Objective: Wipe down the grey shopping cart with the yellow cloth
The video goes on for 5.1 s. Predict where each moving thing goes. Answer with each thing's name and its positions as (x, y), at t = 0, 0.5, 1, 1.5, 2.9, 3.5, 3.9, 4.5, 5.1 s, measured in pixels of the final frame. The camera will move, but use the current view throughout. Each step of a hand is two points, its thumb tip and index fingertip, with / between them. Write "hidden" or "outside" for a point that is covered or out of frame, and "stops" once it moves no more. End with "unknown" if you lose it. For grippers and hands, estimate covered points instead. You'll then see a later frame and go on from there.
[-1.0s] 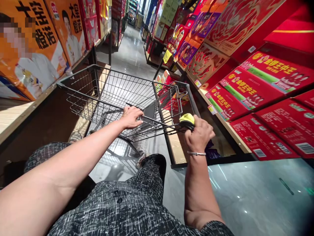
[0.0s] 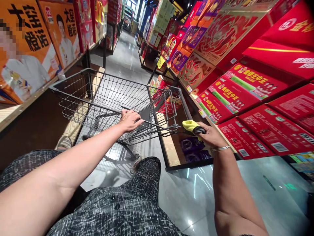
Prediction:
grey wire shopping cart: (123, 108) (125, 108) (121, 103) (121, 102) (128, 103) (127, 100) (130, 104) (122, 104) (122, 102)
yellow cloth: (192, 127) (171, 129) (131, 102) (171, 103) (172, 119) (133, 122) (177, 119) (142, 117) (145, 108)
left hand: (143, 120)/(139, 122) (127, 108)/(127, 102) (132, 115)/(131, 116) (107, 106)/(113, 108) (105, 104)/(107, 96) (135, 130)/(128, 110) (116, 113)/(113, 113) (127, 113)/(128, 101) (131, 122)/(126, 112)
right hand: (194, 131)/(189, 127) (175, 135)/(170, 127) (138, 106)/(130, 99) (165, 102)/(168, 98) (179, 126)/(170, 120) (129, 140)/(117, 125) (180, 121)/(174, 118) (152, 129)/(143, 117) (151, 114)/(144, 105)

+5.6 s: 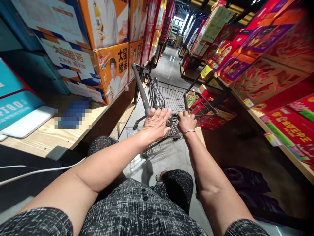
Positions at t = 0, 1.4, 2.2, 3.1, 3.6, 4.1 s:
grey wire shopping cart: (167, 108) (173, 115) (166, 129) (165, 124) (166, 122) (166, 121)
yellow cloth: hidden (179, 121) (161, 81) (174, 96) (180, 96) (178, 110)
left hand: (169, 127)/(170, 111) (154, 84)/(142, 71) (152, 92)/(145, 81) (150, 96)/(144, 83) (151, 96)/(143, 84) (152, 95)/(143, 80)
right hand: (181, 118)/(178, 116) (184, 123)/(178, 118) (167, 90)/(162, 80) (175, 102)/(175, 95) (185, 101)/(183, 94) (184, 111)/(181, 109)

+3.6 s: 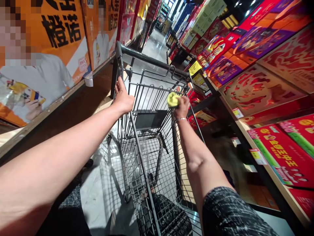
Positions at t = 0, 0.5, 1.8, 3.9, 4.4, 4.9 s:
yellow cloth: (173, 100) (168, 117) (125, 150) hidden (140, 152) (155, 165)
left hand: (133, 101)/(119, 78) (134, 100)/(119, 71) (135, 98)/(143, 93) (140, 96)/(142, 95) (137, 95)/(141, 94) (137, 93)/(140, 93)
right hand: (178, 107)/(177, 98) (176, 120)/(172, 116) (122, 148)/(123, 142) unknown

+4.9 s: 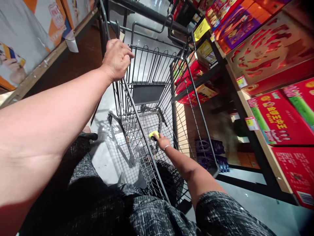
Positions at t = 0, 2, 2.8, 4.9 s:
grey wire shopping cart: (155, 118) (154, 117) (163, 118) (148, 94)
yellow cloth: (154, 136) (149, 143) (171, 126) hidden
left hand: (130, 58)/(133, 58) (148, 98)/(150, 99) (163, 139)/(153, 136) (151, 95)/(158, 92)
right hand: (156, 141)/(152, 136) (155, 148)/(153, 143) (169, 129)/(168, 127) unknown

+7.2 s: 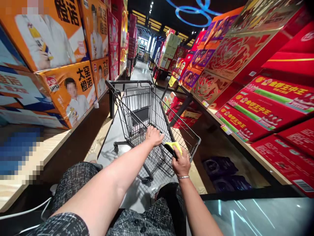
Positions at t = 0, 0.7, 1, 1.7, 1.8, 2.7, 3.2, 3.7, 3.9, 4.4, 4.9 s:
grey wire shopping cart: (152, 128) (164, 133) (165, 132) (155, 132) (154, 133) (146, 136) (141, 138) (144, 136) (144, 136) (147, 133) (147, 131)
yellow cloth: (173, 148) (199, 145) (201, 144) (151, 126) (150, 127) (130, 131) (126, 130) (88, 137) (99, 138) (123, 142) (139, 149)
left hand: (164, 134)/(159, 134) (135, 109)/(134, 98) (132, 118)/(132, 105) (125, 126)/(123, 125) (126, 130)/(123, 129) (129, 131)/(127, 127) (124, 131)/(123, 124) (84, 111)/(107, 123) (86, 115)/(108, 123) (99, 137)/(107, 122) (95, 136)/(104, 121)
right hand: (176, 156)/(173, 146) (202, 150)/(205, 141) (202, 147)/(202, 139) (157, 131)/(153, 120) (156, 131)/(153, 121) (129, 140)/(130, 126) (122, 138)/(125, 123) (99, 142)/(78, 139) (102, 147)/(86, 149) (126, 146)/(115, 145) (139, 153)/(134, 154)

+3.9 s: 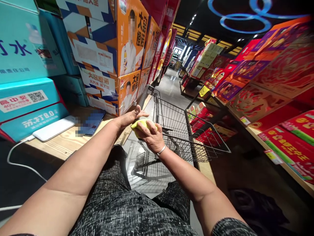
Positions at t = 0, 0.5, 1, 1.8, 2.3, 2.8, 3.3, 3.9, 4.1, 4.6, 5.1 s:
grey wire shopping cart: (178, 133) (177, 133) (177, 132) (178, 132) (178, 130) (175, 128) (172, 125) (173, 124) (173, 126) stops
yellow cloth: (141, 127) (156, 135) (164, 147) (197, 142) (161, 136) (167, 158) (166, 137) (168, 133) (181, 137) (186, 141) (170, 157)
left hand: (142, 108)/(149, 118) (139, 127)/(147, 117) (137, 125)/(145, 116) (150, 136)/(159, 126) (156, 131)/(158, 131) (150, 128)/(150, 126) (159, 137)/(163, 127) (161, 136)/(162, 128) (161, 135)/(162, 129) (160, 135)/(162, 130) (156, 132)/(159, 129)
right hand: (141, 135)/(132, 132) (157, 139)/(150, 136) (164, 151)/(159, 149) (200, 150)/(195, 139) (162, 142)/(158, 134) (165, 156)/(163, 156) (164, 144)/(160, 139) (170, 139)/(165, 133) (186, 143)/(182, 134) (189, 150)/(188, 138) (169, 159)/(166, 157)

